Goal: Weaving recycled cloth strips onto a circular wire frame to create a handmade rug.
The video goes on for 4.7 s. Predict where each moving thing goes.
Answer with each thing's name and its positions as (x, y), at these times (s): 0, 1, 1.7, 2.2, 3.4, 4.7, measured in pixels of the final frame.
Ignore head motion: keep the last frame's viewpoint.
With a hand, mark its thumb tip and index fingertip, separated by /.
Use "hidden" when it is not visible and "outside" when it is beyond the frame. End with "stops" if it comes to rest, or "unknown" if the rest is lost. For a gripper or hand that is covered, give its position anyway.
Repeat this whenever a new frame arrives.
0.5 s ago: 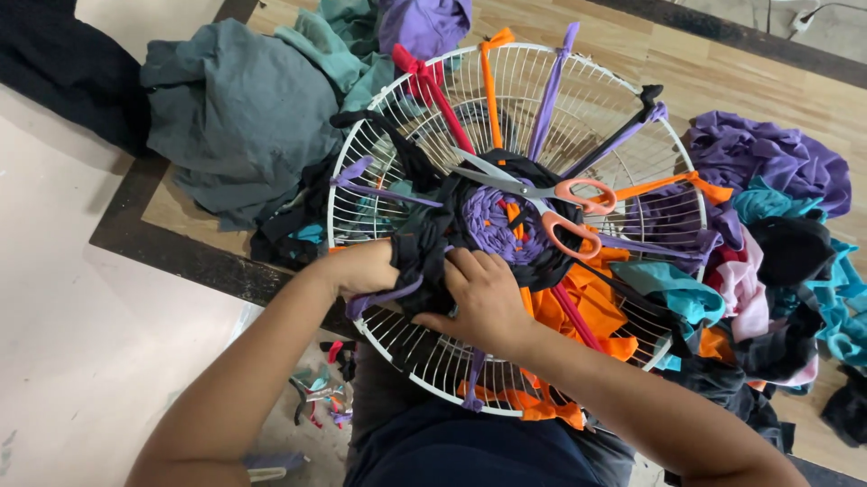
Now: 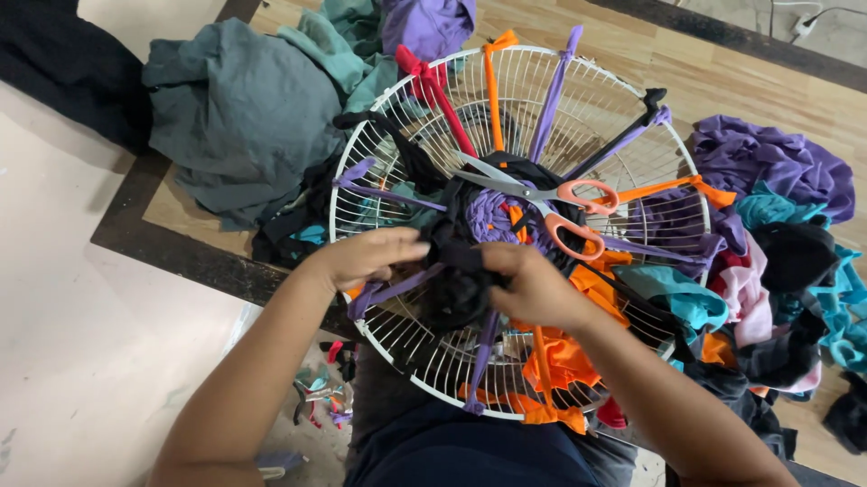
bunched black cloth strip: (457, 277) (509, 264) (532, 240) (558, 248) stops
left hand: (414, 255)/(423, 238) (430, 276)/(427, 268) (430, 269)/(437, 260) (426, 267)/(427, 258) (440, 259)/(453, 248) (452, 253)/(449, 240)
right hand: (491, 294)/(461, 272) (545, 292)/(519, 274) (507, 272)/(498, 256) (491, 293)/(459, 272) (494, 285)/(474, 266) (486, 287)/(474, 275)

